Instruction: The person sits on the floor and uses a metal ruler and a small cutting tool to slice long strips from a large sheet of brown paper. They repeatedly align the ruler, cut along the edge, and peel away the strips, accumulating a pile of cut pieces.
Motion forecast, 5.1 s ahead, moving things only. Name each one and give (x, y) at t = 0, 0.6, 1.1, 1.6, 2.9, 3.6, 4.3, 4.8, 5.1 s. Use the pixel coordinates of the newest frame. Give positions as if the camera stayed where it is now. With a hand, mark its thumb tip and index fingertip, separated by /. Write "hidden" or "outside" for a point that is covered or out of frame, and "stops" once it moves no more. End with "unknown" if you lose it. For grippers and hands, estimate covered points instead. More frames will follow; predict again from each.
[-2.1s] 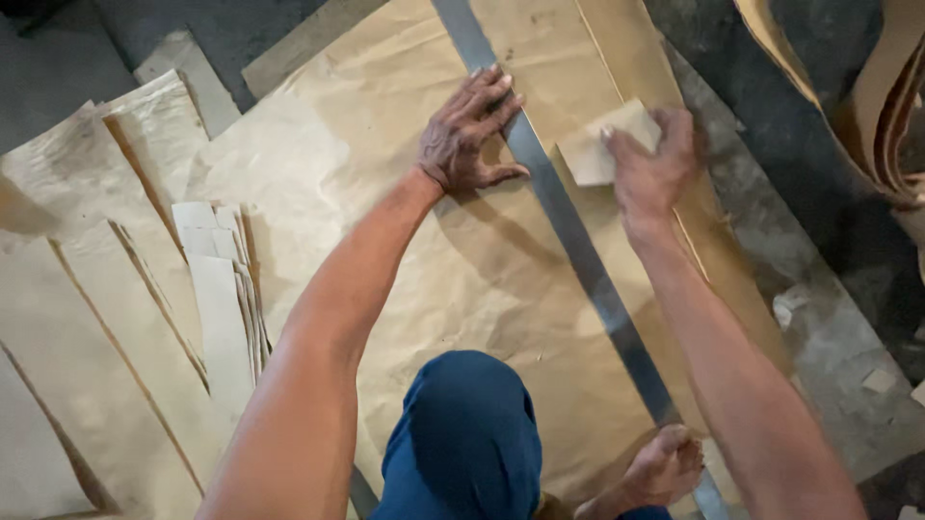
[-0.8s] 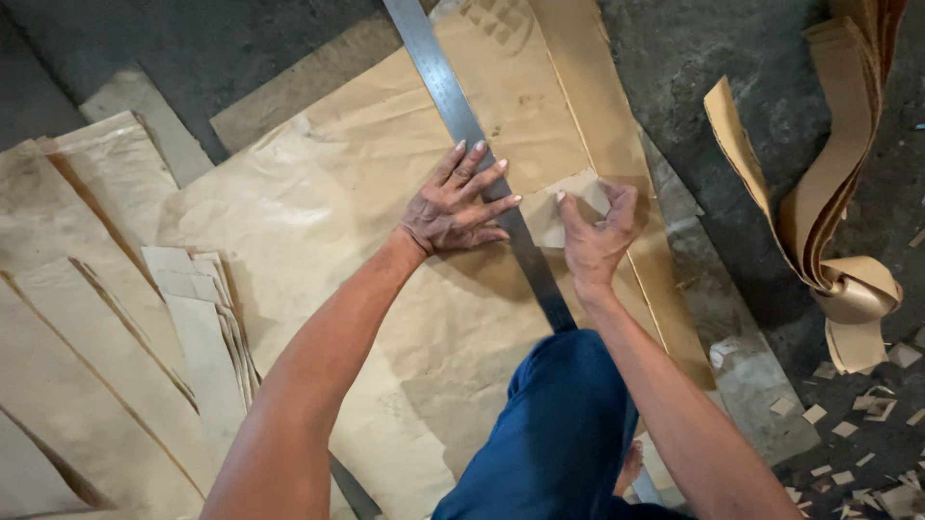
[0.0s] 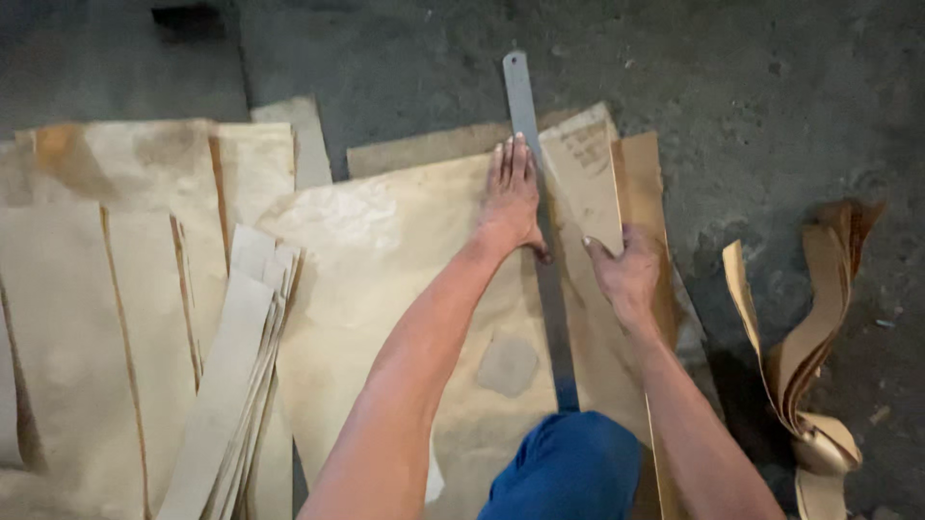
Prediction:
long metal ruler: (554, 303) (551, 293) (555, 303) (557, 327) (556, 322) (550, 309) (547, 286) (551, 323) (547, 325)
long brown paper strip: (600, 311) (598, 296) (599, 326) (590, 290) (599, 317) (587, 332) (582, 364) (580, 245) (572, 412)
left hand: (543, 251)/(525, 149) (545, 263)/(532, 139) (528, 240)/(529, 133) (535, 243)/(535, 148) (554, 280)/(542, 200) (549, 260)/(539, 209) (567, 324)/(545, 263) (566, 384)/(545, 284) (552, 341)/(548, 293)
right hand: (591, 232)/(616, 217) (576, 171)/(564, 158) (553, 296)/(565, 290) (593, 222)/(626, 198) (579, 177)/(586, 182) (600, 323)/(594, 311) (604, 359)/(594, 347) (591, 274)/(588, 276) (603, 443)/(591, 423)

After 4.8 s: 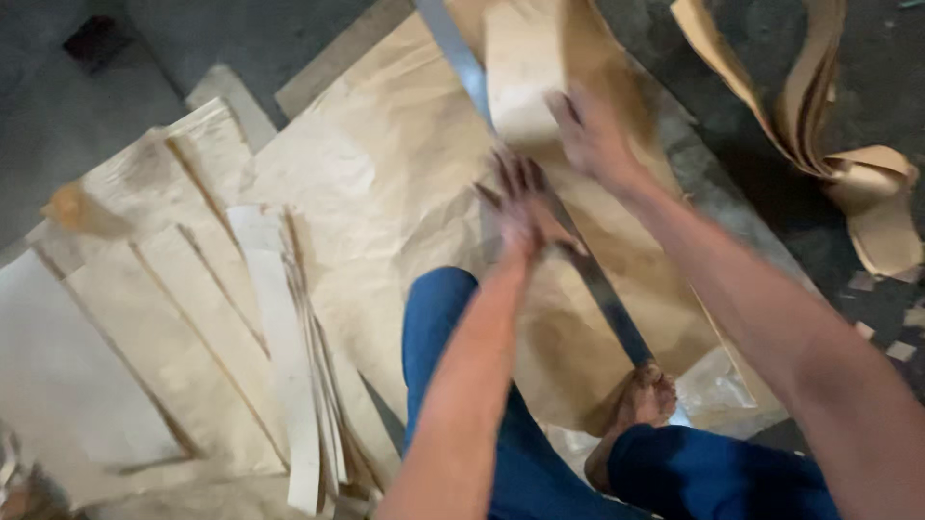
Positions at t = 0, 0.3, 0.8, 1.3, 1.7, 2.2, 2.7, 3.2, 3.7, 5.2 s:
long metal ruler: (532, 181) (534, 187) (554, 215) (547, 208) (558, 237) (536, 198) (542, 210) (559, 242) (558, 217) (538, 234)
small cardboard template: (488, 231) (488, 231) (488, 231) (488, 231) (488, 231) (488, 231) (488, 231) (488, 231) (488, 231) (574, 336)
long brown paper strip: (532, 87) (578, 255) (556, 145) (644, 254) (621, 224) (654, 307) (651, 293) (605, 350) (704, 412) (666, 239)
left hand: (580, 240)/(522, 149) (558, 207)/(529, 157) (612, 308)/(559, 224) (593, 289)/(546, 211) (616, 327)/(568, 261) (607, 298)/(593, 253) (612, 320)/(576, 256) (602, 317)/(572, 259) (634, 356)/(629, 341) (501, 162)/(492, 112)
right hand: (553, 111)/(556, 117) (613, 271)/(602, 260) (587, 181)/(595, 175) (653, 292)/(650, 271) (633, 274)/(627, 259) (646, 356)/(655, 308) (650, 340)/(646, 318) (681, 493)/(672, 501) (727, 423)/(721, 388) (571, 345)/(592, 330)

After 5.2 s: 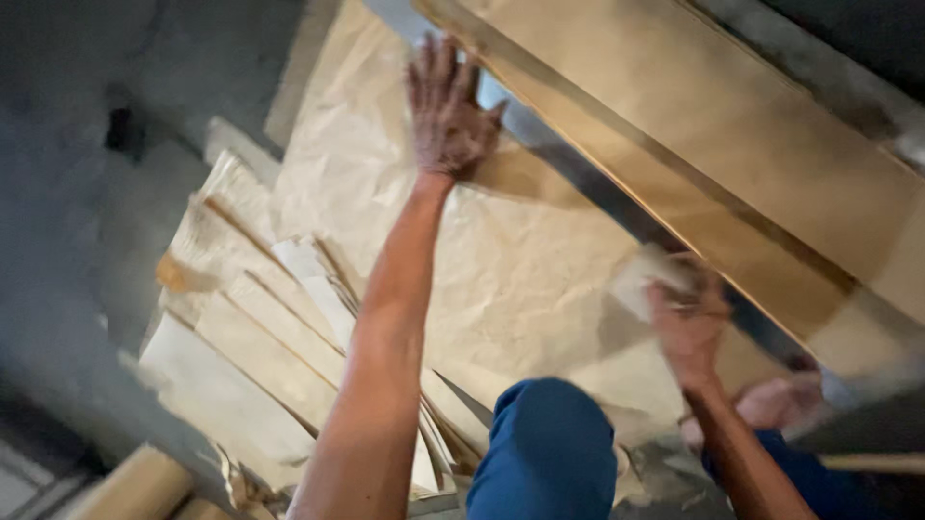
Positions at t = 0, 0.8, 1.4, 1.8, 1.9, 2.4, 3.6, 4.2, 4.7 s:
long metal ruler: (578, 170) (549, 146) (584, 173) (568, 153) (589, 167) (606, 195) (581, 197) stops
small cardboard template: (646, 282) (785, 353) (762, 371) (761, 338) (757, 346) (738, 352) (755, 409) (748, 403) (755, 396)
left hand: (505, 103)/(472, 49) (489, 130)/(466, 70) (502, 139)/(453, 47) (514, 141)/(459, 45) (520, 154)/(465, 56) (543, 189)/(502, 102) (529, 187)/(491, 116) (528, 188)/(491, 116) (527, 180)/(492, 114)
right hand: (649, 290)/(673, 266) (787, 336)/(845, 341) (784, 348)/(838, 354) (770, 292)/(826, 291) (759, 297)/(814, 292) (749, 326)/(800, 315) (772, 360)/(777, 349) (765, 344)/(776, 346) (805, 348)/(781, 346)

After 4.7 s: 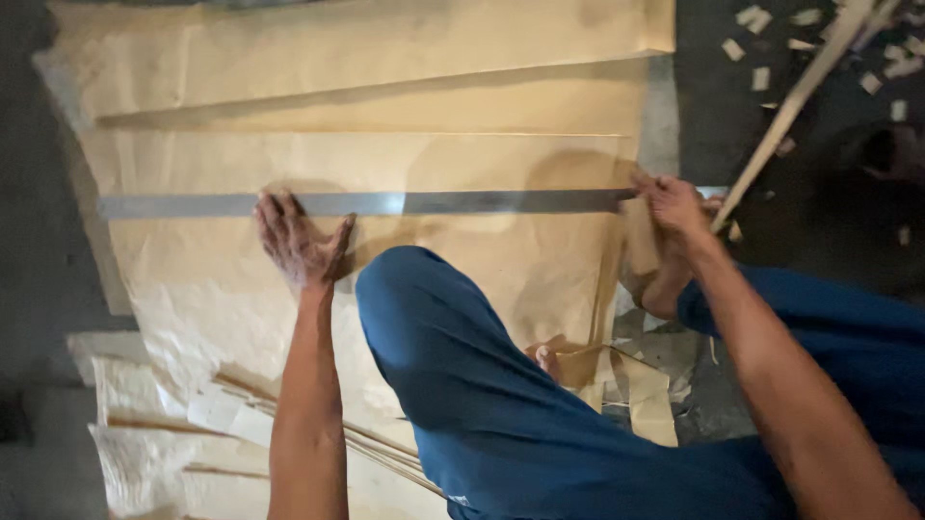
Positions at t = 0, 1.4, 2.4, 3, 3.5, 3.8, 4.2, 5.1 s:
long metal ruler: (405, 202) (381, 213) (361, 207) (354, 209) (345, 212) (340, 210) (377, 208) (374, 218)
small cardboard template: (640, 231) (607, 173) (275, 164) (264, 174) (270, 168) (270, 172) (440, 149) (552, 175)
left hand: (351, 219)/(283, 191) (322, 220)/(235, 190) (315, 214)/(245, 190) (325, 220)/(278, 197) (324, 220)/(278, 196) (324, 219)/(277, 194) (323, 225)/(273, 201) (311, 228)/(256, 201)
right hand: (642, 174)/(636, 190) (609, 165)/(608, 137) (301, 139)/(300, 107) (291, 150)/(285, 129) (294, 147)/(289, 128) (292, 149)/(285, 129) (458, 125)/(453, 93) (559, 163)/(560, 138)

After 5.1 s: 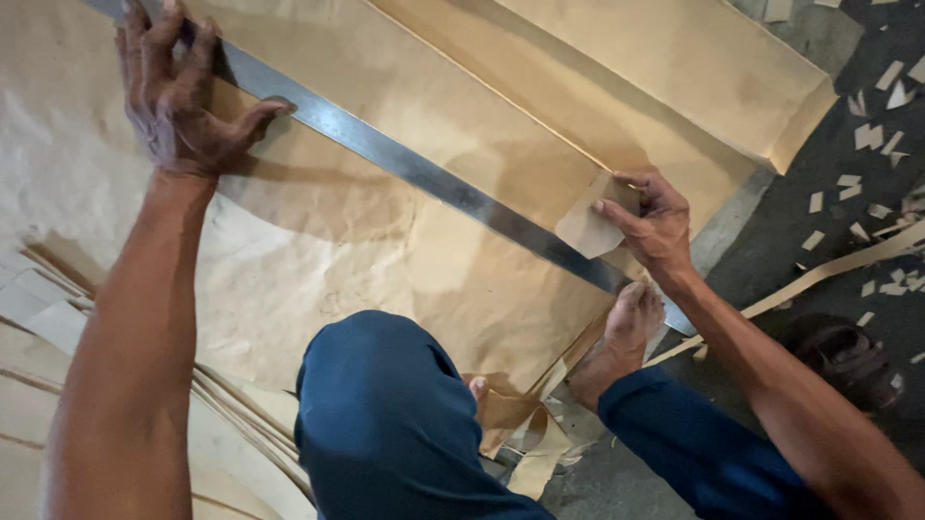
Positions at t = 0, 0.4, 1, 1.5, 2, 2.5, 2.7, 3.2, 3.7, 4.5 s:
long metal ruler: (369, 144) (395, 143) (335, 109) (304, 102) (273, 86) (344, 137) (312, 104) (301, 101) (332, 114) (363, 128)
small cardboard template: (596, 217) (607, 201) outside stops
long brown paper strip: hidden hidden (388, 70) (337, 38) (364, 57) (288, 52) (296, 19) (303, 11) (311, 39) (302, 41)
left hand: (280, 112)/(213, 26) (262, 69)/(201, 7) (219, 39)/outside (224, 51)/outside (224, 48)/outside (225, 39)/outside (223, 38)/outside (229, 44)/outside (230, 24)/outside (299, 55)/(200, 10)
right hand: (599, 204)/(614, 177) (614, 170)/(631, 140) outside outside outside (217, 5)/outside outside outside (344, 14)/outside (320, 49)/(319, 52)

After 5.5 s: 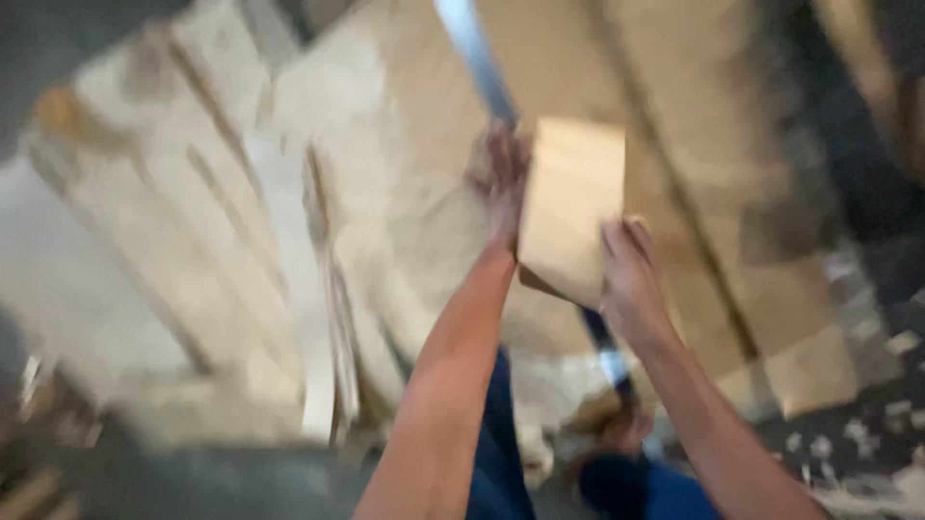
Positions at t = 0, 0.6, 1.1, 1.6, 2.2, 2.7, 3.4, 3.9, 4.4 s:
long metal ruler: (513, 137) (533, 180) (570, 280) (589, 290) (581, 284) (573, 274) (562, 244) stops
long brown paper strip: (571, 209) (592, 241) (604, 212) (628, 255) (635, 321) (622, 300) (648, 384) (672, 246) (672, 180)
left hand: (553, 173)/(522, 121) (583, 214)/(559, 171) (612, 318)/(588, 245) (623, 345)/(589, 261) (620, 329)/(594, 284) (605, 318)/(590, 284) (617, 386)/(623, 351) (522, 52)/(522, 38) outside
right hand: (605, 209)/(586, 199) (621, 326)/(617, 306) (635, 266)/(636, 259) (628, 275)/(649, 247) (649, 357)/(662, 343) (652, 381)/(648, 379) (664, 409)/(666, 382) (740, 369)/(768, 333) (778, 255)/(826, 241)

